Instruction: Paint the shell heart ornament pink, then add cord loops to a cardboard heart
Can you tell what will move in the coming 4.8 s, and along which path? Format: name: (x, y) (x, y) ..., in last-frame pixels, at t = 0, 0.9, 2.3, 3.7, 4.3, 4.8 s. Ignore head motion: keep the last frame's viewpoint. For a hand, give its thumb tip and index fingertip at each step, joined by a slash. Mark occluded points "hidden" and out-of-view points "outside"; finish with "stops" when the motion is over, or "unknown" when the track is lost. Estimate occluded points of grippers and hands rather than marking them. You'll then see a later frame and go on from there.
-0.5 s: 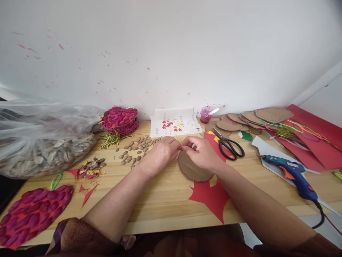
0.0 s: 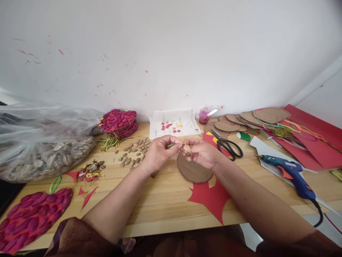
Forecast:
right hand: (184, 150)/(187, 150) (183, 153)/(185, 151) (182, 146)/(180, 147) stops

